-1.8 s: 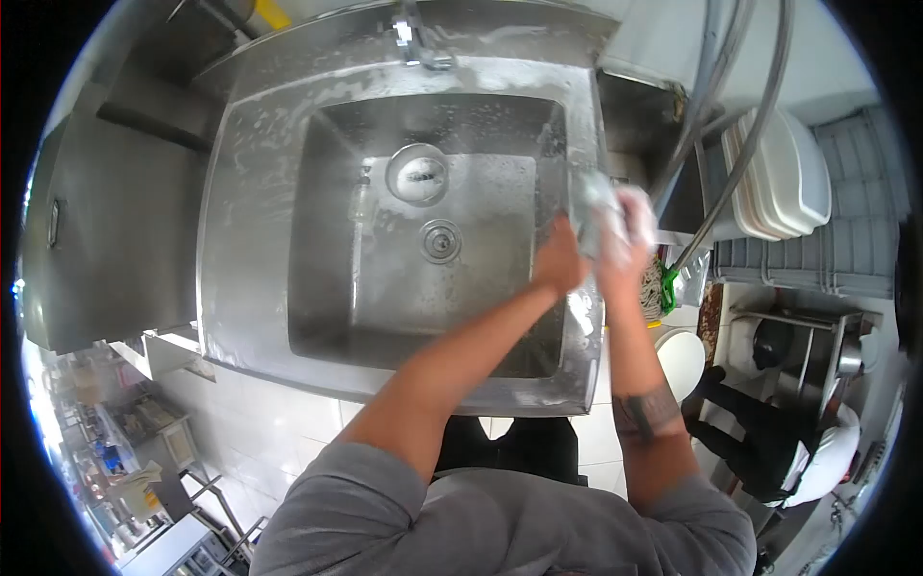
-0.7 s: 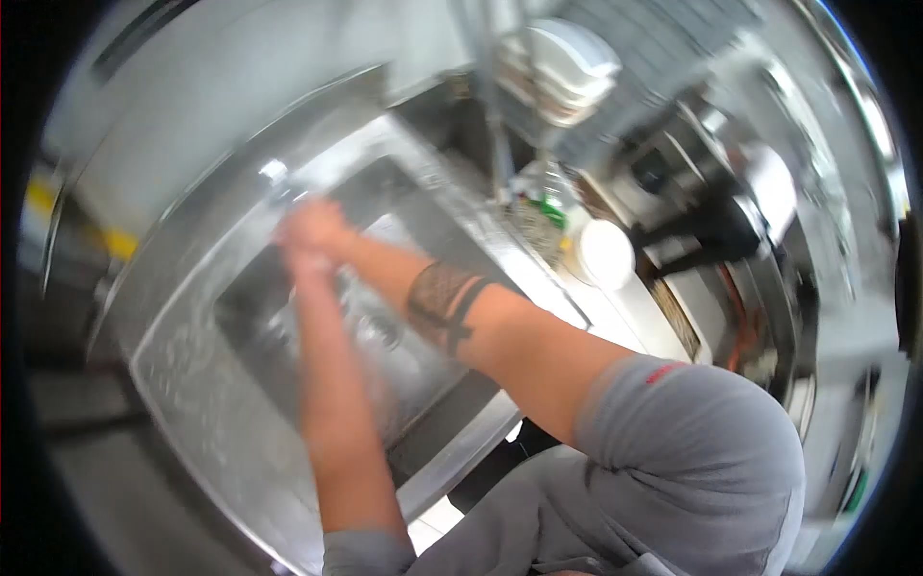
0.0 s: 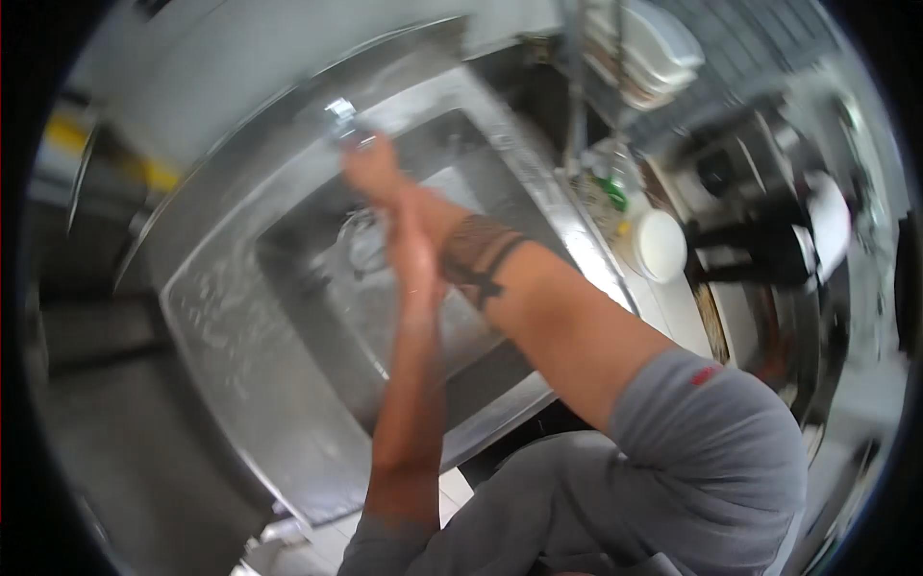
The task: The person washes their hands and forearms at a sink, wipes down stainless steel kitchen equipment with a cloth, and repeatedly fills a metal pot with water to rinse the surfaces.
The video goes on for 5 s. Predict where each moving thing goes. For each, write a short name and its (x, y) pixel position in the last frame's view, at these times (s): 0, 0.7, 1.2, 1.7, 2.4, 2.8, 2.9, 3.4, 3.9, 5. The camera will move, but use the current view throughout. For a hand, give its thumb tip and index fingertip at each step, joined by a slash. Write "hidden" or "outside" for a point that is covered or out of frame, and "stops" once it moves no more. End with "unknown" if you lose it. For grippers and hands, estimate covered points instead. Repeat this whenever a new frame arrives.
left hand: (395, 191)/(409, 185) (376, 131)/(394, 136) (379, 221)/(429, 196) (390, 139)/(389, 141) (370, 215)/(416, 186) (351, 158)/(376, 154) (353, 150)/(373, 148) (392, 167)/(408, 180) (382, 191)/(400, 196) (543, 535)/(545, 536)
right hand: (353, 150)/(353, 145) (336, 221)/(326, 219) (375, 111)/(348, 117) (337, 303)/(328, 294) (364, 113)/(348, 122) (348, 183)/(359, 154) (353, 197)/(359, 148) (349, 197)/(355, 207) (354, 152)/(364, 148) (850, 275)/(835, 254)

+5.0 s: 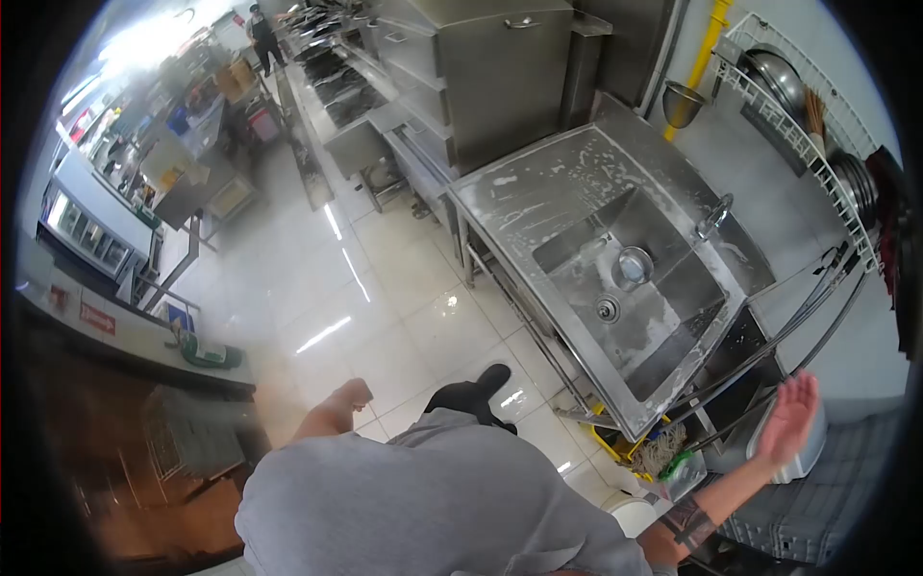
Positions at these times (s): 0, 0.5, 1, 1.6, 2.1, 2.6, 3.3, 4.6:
left hand: (371, 399)/(367, 402) (373, 374)/(372, 379) (305, 408)/(300, 416) (325, 390)/(322, 393) (256, 428)/(254, 437) (232, 398)/(234, 404) (196, 330)/(201, 336) (169, 247)/(171, 252)
right hand: (806, 400)/(803, 373) (635, 436)/(636, 432) (499, 554)/(500, 555) (473, 562)/(482, 557) (445, 496)/(452, 495) (362, 390)/(369, 391) (311, 222)/(311, 217) (232, 176)/(233, 176)

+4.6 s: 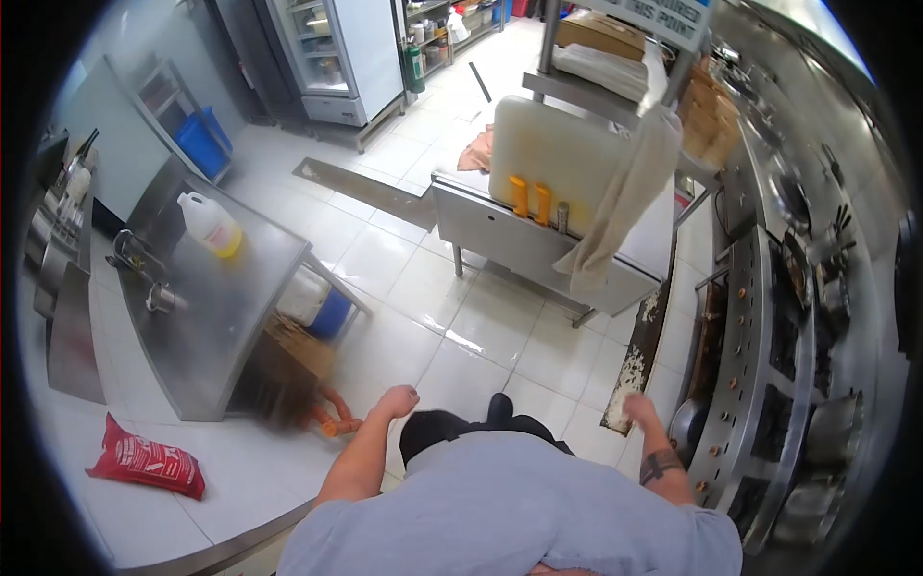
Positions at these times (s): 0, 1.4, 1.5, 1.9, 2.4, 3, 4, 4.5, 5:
peach cleaning cloth: (477, 150) (415, 89) (399, 114) (464, 409) (563, 506) (645, 527) outside outside outside
left hand: (418, 397)/(414, 397) (459, 68)/(465, 69) (464, 95)/(469, 98) (490, 436)/(498, 431) (565, 470)/(575, 458) (669, 460)/(653, 501) outside/(672, 575) outside outside
right hand: (624, 408)/(624, 406) (436, 459)/(431, 462) (438, 463)/(437, 464) (471, 464)/(504, 462) (583, 555)/(579, 548) outside/(652, 564) outside outside outside

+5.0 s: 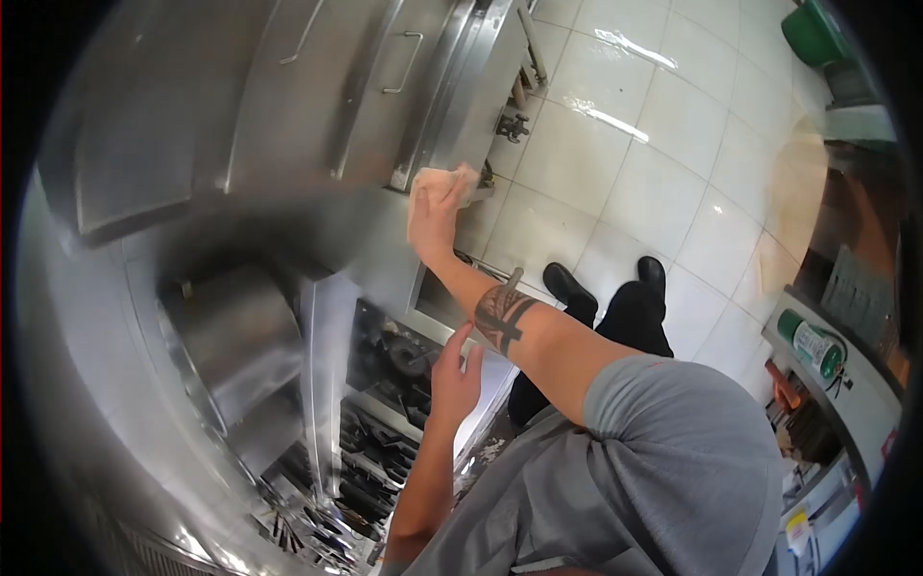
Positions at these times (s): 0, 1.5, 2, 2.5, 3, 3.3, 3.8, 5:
peach cleaning cloth: (444, 187) (504, 51) (471, 185) (503, 102) (503, 69) (530, 36) (521, 25) (678, 365)
left hand: (477, 349)/(469, 327) (511, 355)/(510, 345) (526, 309)/(525, 297) (524, 327)/(528, 307) (519, 331)/(521, 318) (530, 298)/(530, 288) (564, 233)/(561, 224) (590, 381)/(595, 362)
right hand: (425, 191)/(469, 177) (510, 36)/(508, 31) (461, 186)/(469, 182) (493, 117)/(503, 109) (486, 78)/(496, 67) (530, 35)/(527, 33) (512, 24)/(502, 28) (702, 329)/(679, 334)

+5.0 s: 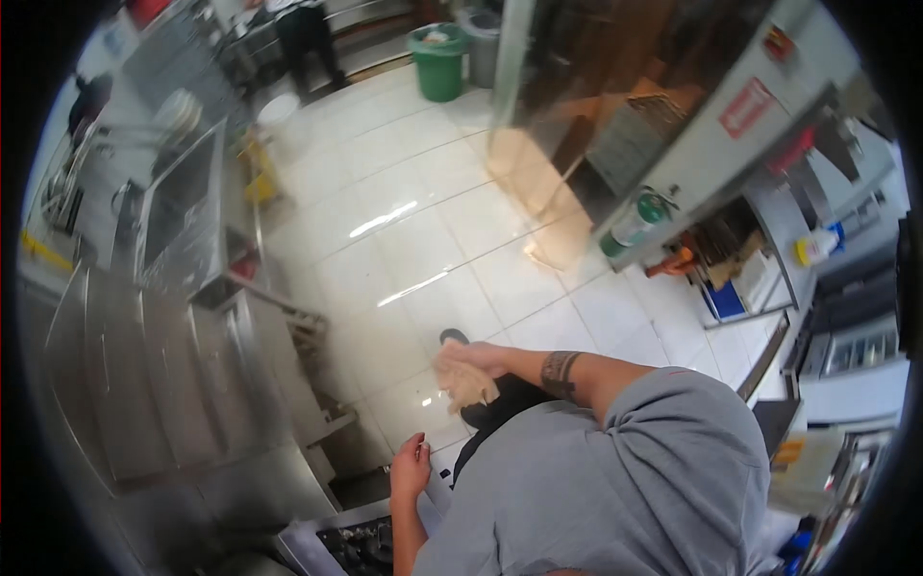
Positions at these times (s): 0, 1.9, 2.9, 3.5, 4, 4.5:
left hand: (426, 446)/(422, 436) (561, 402)/(548, 404) (405, 320)/(404, 324) (350, 276)/(353, 281) (271, 154)/(271, 159) (282, 95)/(282, 100)
right hand: (446, 354)/(445, 371) (765, 482)/(767, 485) (660, 296)/(662, 305) (424, 70)/(429, 75) (443, 101)/(446, 106) (399, 64)/(401, 66)

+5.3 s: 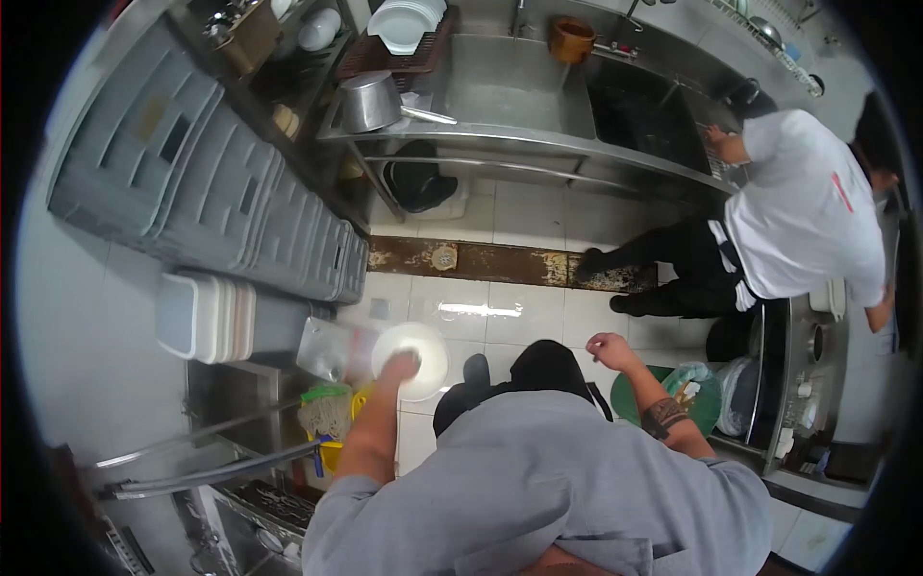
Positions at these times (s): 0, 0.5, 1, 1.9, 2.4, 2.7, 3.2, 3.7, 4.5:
metal pot with long handle: (372, 102) (372, 102) (373, 82) (512, 110) (507, 73) (482, 74) (318, 406) outside outside
left hand: (420, 361)/(414, 361) (433, 102)/(429, 100) (464, 173)/(464, 169) (510, 419)/(507, 414) (466, 398)/(467, 402) (481, 447)/(484, 448) (472, 547)/(468, 547) outside outside
right hand: (593, 347)/(589, 347) (509, 141)/(501, 131) (435, 100)/(431, 96) (516, 135)/(519, 136) (523, 95)/(536, 95) (504, 86)/(522, 84) (356, 394)/(367, 389) outside outside

